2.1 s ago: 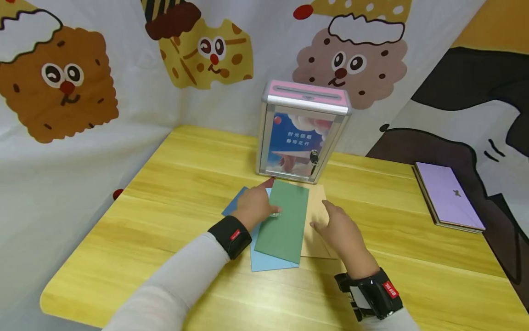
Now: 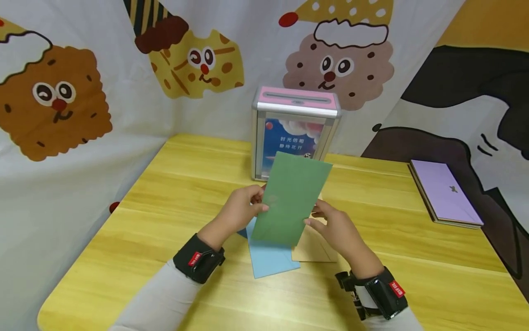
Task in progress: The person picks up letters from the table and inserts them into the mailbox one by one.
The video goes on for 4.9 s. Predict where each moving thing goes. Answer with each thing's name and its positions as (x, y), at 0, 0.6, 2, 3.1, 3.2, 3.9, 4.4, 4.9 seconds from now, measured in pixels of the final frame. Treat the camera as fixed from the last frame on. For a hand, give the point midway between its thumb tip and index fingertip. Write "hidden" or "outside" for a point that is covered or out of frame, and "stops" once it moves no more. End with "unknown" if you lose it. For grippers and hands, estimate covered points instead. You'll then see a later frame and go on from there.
green envelope: (289, 200) (305, 154) (307, 86) (308, 81) (305, 84) (299, 93) (299, 97) hidden
left hand: (267, 207) (272, 161) (276, 82) (285, 73) (282, 76) (283, 90) (283, 90) (284, 101)
right hand: (310, 212) (327, 163) (334, 82) (325, 88) (327, 81) (327, 84) (324, 93) (320, 97)

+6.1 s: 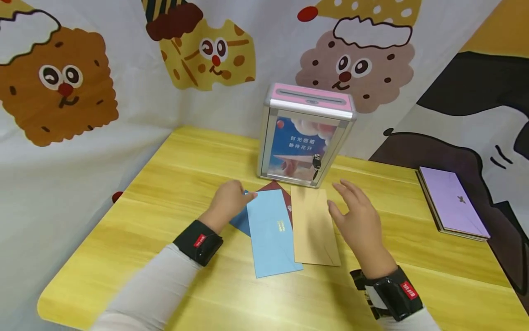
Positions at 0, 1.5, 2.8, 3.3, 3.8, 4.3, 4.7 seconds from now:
light blue envelope: (273, 232) (268, 236) (258, 231) (271, 206) (303, 179) (317, 146) (339, 99)
left hand: (252, 196) (254, 223) (245, 212) (251, 200) (277, 185) (291, 135) (306, 87)
right hand: (336, 194) (348, 227) (347, 225) (307, 219) (320, 202) (342, 147) (359, 94)

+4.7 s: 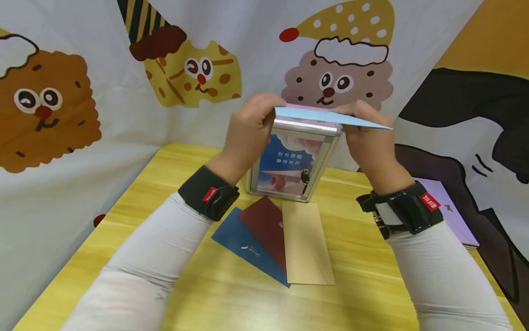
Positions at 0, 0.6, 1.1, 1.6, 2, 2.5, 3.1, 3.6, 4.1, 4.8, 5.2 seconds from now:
light blue envelope: (318, 117) (307, 108) (307, 98) (302, 102) (299, 103) (301, 107) (300, 112) (298, 114) hidden hidden hidden
left hand: (287, 105) (281, 97) (284, 94) (281, 104) (281, 101) (284, 93) (288, 102) (286, 112) (285, 117) (258, 148) (271, 210)
right hand: (340, 110) (330, 104) (325, 103) (328, 102) (323, 102) (323, 111) (323, 106) (319, 112) (319, 114) (342, 149) (343, 209)

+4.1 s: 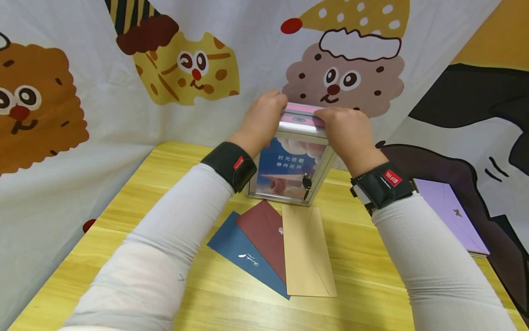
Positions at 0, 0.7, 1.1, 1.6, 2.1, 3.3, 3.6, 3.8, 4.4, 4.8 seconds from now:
tan envelope: (308, 250) (308, 250) (308, 250) (311, 251) (301, 251) (284, 255) (296, 240) (307, 223) (316, 182) (315, 146)
left hand: (287, 116) (256, 152) (271, 217) (300, 236) (294, 238) (271, 246) (278, 237) (288, 225) (281, 181) (283, 127)
right hand: (324, 114) (350, 154) (349, 218) (360, 247) (365, 248) (353, 253) (330, 246) (327, 241) (335, 186) (342, 131)

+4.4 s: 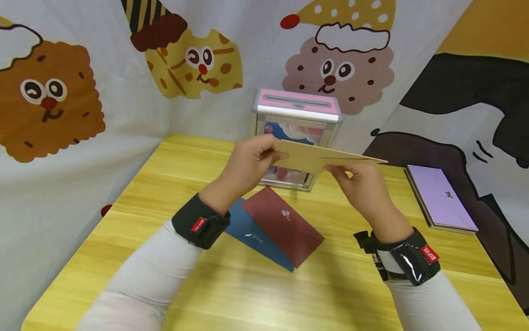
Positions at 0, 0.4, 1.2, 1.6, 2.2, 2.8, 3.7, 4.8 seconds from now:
tan envelope: (312, 157) (311, 124) (308, 94) (309, 85) (304, 90) (305, 93) (305, 99) hidden
left hand: (283, 158) (284, 110) (284, 86) (289, 86) (288, 95) (289, 84) (289, 96) (285, 106)
right hand: (331, 164) (335, 114) (327, 90) (323, 95) (332, 89) (327, 97) (327, 99) (325, 106)

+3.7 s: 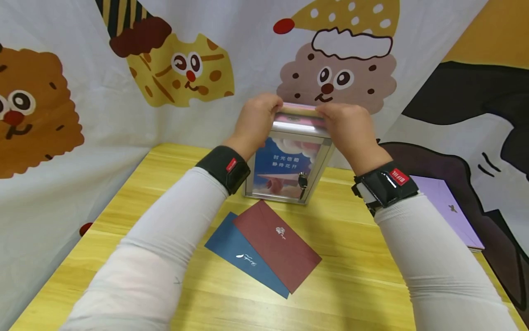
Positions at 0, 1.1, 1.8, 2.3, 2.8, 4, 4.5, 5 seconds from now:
maroon envelope: (276, 245) (276, 245) (276, 245) (276, 245) (281, 247) (280, 239) (274, 229) (287, 217)
left hand: (283, 106) (279, 117) (267, 138) (269, 212) (282, 227) (280, 222) (273, 210) (265, 204)
right hand: (324, 110) (322, 116) (353, 150) (331, 223) (324, 255) (326, 257) (334, 259) (328, 252)

